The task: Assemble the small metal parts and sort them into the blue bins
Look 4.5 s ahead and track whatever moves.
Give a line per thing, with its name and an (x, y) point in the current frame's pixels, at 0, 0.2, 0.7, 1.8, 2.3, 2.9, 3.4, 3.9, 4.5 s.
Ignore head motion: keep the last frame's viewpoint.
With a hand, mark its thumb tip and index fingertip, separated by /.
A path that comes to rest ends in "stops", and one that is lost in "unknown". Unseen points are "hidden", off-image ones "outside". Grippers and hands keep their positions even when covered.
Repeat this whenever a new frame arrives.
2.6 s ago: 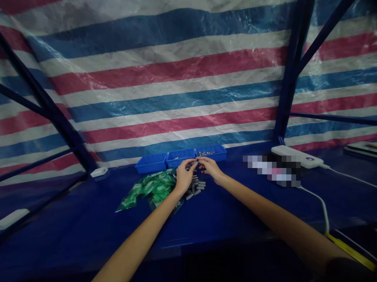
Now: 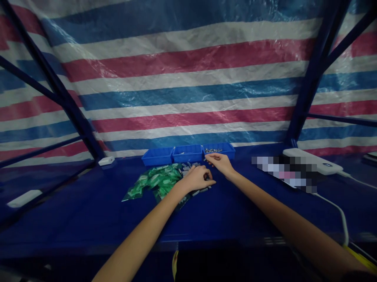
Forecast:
small metal part: hidden hidden hidden (202, 156) (201, 157) (210, 150) (207, 155) hidden hidden
left hand: (216, 183)/(213, 183) (217, 185)/(217, 183) (212, 171)/(213, 172) (198, 155)/(201, 159) (199, 156)/(201, 163) (220, 181)/(216, 165) (224, 192)/(216, 184) (216, 190)/(218, 185) (210, 178)/(210, 177)
right hand: (205, 157)/(205, 157) (205, 159)/(204, 158) (205, 154)/(201, 154) (204, 155)/(202, 156) (203, 156)/(202, 158) (210, 149)/(207, 155) (208, 153)/(207, 154) (205, 152)/(203, 148) (207, 157)/(204, 157)

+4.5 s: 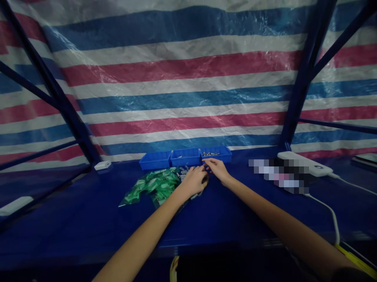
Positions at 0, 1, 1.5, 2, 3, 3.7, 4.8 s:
small metal part: hidden (199, 159) (205, 159) (207, 160) hidden hidden hidden
left hand: (208, 181)/(208, 181) (198, 158)/(197, 157) (203, 160)/(198, 156) (210, 181)/(208, 181) (218, 190)/(217, 189) (198, 160)/(199, 160) (202, 161)/(202, 170)
right hand: (205, 160)/(202, 161) (201, 161)/(199, 158) (206, 156)/(204, 161) (207, 158)/(206, 159) (197, 163)/(195, 156) (199, 161)/(196, 163) (202, 158)/(200, 164)

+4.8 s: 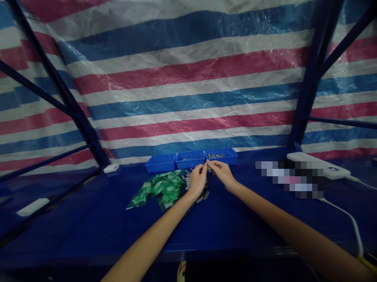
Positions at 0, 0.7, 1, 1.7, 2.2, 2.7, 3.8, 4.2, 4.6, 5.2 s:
small metal part: hidden hidden hidden hidden hidden (206, 174) (204, 162) (210, 162) (206, 161) hidden
left hand: (207, 163)/(208, 172) (213, 166)/(210, 171) (206, 162)/(208, 167) (214, 183)/(215, 180) (200, 169)/(202, 167) (203, 175)/(203, 175) (203, 160)/(204, 161) (215, 171)/(213, 171) (220, 186)/(217, 183) (207, 164)/(206, 165)
right hand: (207, 161)/(205, 166) (209, 159)/(208, 166) (208, 159)/(208, 163) (208, 161)/(208, 161) (208, 173)/(208, 172) (209, 175)/(208, 175) (205, 166)/(204, 166) (211, 158)/(211, 163) (206, 160)/(205, 162) (208, 160)/(204, 163)

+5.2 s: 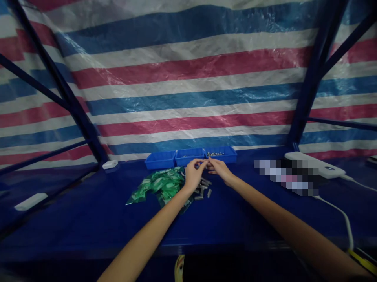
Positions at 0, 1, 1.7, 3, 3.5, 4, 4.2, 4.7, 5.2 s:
left hand: (207, 162)/(206, 163) (207, 159)/(209, 166) (215, 186)/(213, 182) (208, 163)/(208, 164) (200, 157)/(202, 160) (208, 162)/(210, 167) (211, 176)/(208, 172) (218, 182)/(215, 181) (222, 187)/(217, 188)
right hand: (208, 158)/(203, 161) (207, 158)/(206, 159) (212, 158)/(211, 158) (210, 157)/(204, 161) (204, 162)/(202, 158) (208, 157)/(206, 157) (212, 155)/(209, 156) (208, 159)/(206, 159) (204, 159)/(202, 156)

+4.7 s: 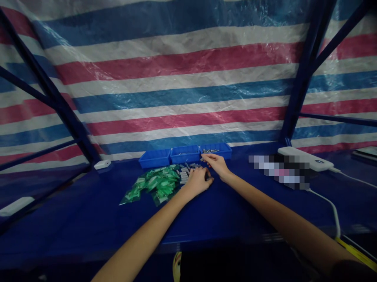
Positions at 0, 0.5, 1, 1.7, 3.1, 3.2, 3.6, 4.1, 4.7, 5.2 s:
left hand: (213, 179)/(210, 178) (217, 183)/(212, 185) (204, 163)/(204, 168) (199, 157)/(200, 158) (216, 191)/(210, 184) (215, 196)/(210, 185) (212, 180)/(212, 176) (200, 162)/(203, 159) (197, 154)/(198, 156) (198, 154)/(198, 158)

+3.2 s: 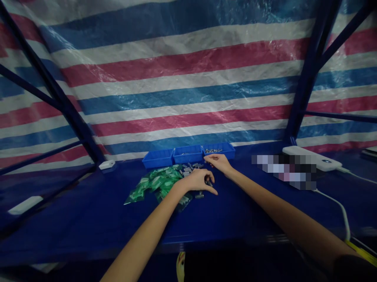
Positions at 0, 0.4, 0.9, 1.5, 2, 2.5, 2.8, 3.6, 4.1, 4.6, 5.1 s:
left hand: (218, 196)/(214, 185) (215, 180)/(215, 176) (203, 162)/(206, 158) (200, 154)/(201, 155) (201, 154)/(201, 158) (202, 172)/(198, 169) (208, 174)/(206, 174) (204, 166)/(201, 167) (199, 157)/(199, 158) (222, 200)/(217, 189) (220, 186)/(215, 183)
right hand: (204, 157)/(203, 158) (205, 155)/(199, 156) (205, 155)/(203, 159) (203, 159)/(200, 156) (204, 156)/(201, 156) (207, 156)/(205, 156) (206, 156)/(204, 157) (202, 162)/(200, 164) (198, 165)/(197, 162) (205, 155)/(207, 159) (198, 154)/(196, 149)

